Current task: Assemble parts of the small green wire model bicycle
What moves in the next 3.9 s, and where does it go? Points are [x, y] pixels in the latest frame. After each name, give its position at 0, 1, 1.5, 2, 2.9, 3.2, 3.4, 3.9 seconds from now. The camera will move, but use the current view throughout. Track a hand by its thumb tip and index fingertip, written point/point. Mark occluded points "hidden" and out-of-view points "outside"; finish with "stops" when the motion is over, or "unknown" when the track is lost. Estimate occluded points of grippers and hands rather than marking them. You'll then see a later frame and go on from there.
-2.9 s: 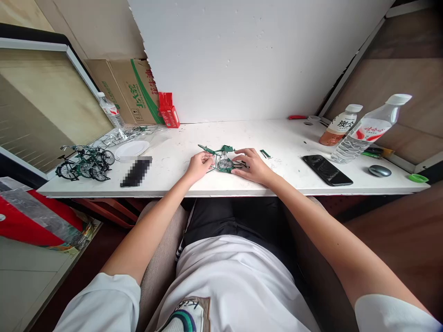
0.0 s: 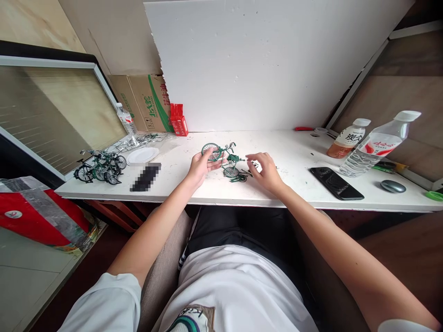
green model bicycle frame with front wheel: [218, 154] [210, 160] [214, 162] [216, 163] [219, 160] stops
tiny black and metal bicycle part: hidden [250, 171] [251, 170] [250, 168] [249, 164] [237, 165] stops
left hand: [215, 146]/[217, 150] [200, 153]/[204, 155] [218, 160]/[214, 159] [222, 163]/[218, 163] [226, 159]/[221, 159] [229, 157]/[226, 158] [228, 157]/[224, 158] [230, 160]/[228, 161]
right hand: [250, 163]/[246, 157] [256, 170]/[247, 166] [255, 169]/[252, 168] [254, 167]/[254, 168] [250, 160]/[250, 159] [242, 166]/[238, 163] stops

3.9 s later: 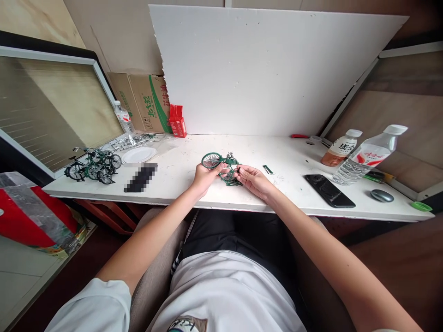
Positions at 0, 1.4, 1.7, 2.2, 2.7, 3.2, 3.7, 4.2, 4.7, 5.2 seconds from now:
green model bicycle frame with front wheel: [219, 164] [221, 168] [222, 169] [222, 168] [223, 168] [225, 169] [227, 169] [226, 172] [222, 170] [223, 169]
left hand: [228, 163]/[225, 165] [227, 168]/[225, 169] [229, 168]/[226, 170] [228, 168]/[225, 169] [228, 167]/[226, 172] [231, 168]/[229, 171] [232, 170]/[230, 175] [231, 171]/[230, 174] [229, 171]/[227, 174] [230, 173]/[226, 175]
right hand: [241, 170]/[237, 168] [239, 178]/[241, 175] [239, 179]/[241, 177] [240, 176]/[240, 177] [239, 177]/[239, 175] [239, 179]/[244, 178] [241, 180]/[244, 178] [240, 179]/[243, 180] [240, 171]/[235, 177] [239, 183]/[235, 185]

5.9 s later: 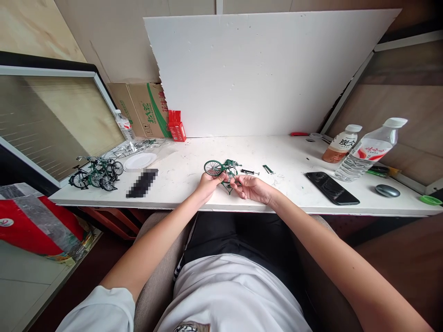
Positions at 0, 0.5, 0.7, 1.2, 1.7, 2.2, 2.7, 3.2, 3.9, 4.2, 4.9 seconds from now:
green model bicycle frame with front wheel: [221, 171] [223, 168] [223, 168] [223, 169] [218, 166] [200, 159] [196, 167] [194, 172] stops
left hand: [228, 173]/[225, 176] [229, 170]/[228, 176] [230, 171]/[228, 177] [231, 172]/[230, 176] [223, 166]/[221, 172] [206, 158]/[202, 161] [200, 168]/[193, 169] [196, 169]/[180, 162] [238, 195]/[241, 180] [235, 190]/[238, 184] [232, 187]/[238, 185]
right hand: [237, 181]/[233, 183] [234, 180]/[231, 181] [234, 179]/[232, 180] [233, 178]/[232, 181] [246, 164]/[243, 172] [245, 169]/[244, 173] [251, 170]/[247, 171] [248, 179]/[239, 172] [241, 177]/[238, 175] [243, 176]/[241, 170] [257, 169]/[254, 167]

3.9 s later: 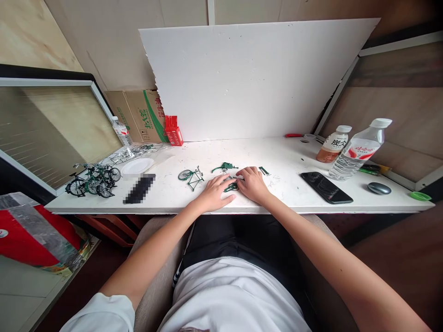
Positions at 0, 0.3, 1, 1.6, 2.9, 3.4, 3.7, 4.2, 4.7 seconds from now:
left hand: [236, 197]/[237, 182] [233, 193]/[235, 186] [229, 190]/[235, 187] [228, 189]/[235, 187] [227, 179]/[227, 181] [225, 176]/[224, 181] [226, 177]/[225, 182] [230, 181]/[231, 185] [235, 184]/[233, 191]
right hand: [238, 179]/[235, 177] [240, 178]/[238, 172] [253, 171]/[250, 169] [243, 180]/[241, 180] [231, 181]/[230, 180] [245, 181]/[241, 185] [244, 180]/[240, 185] [238, 176]/[236, 179] [232, 179]/[231, 181]

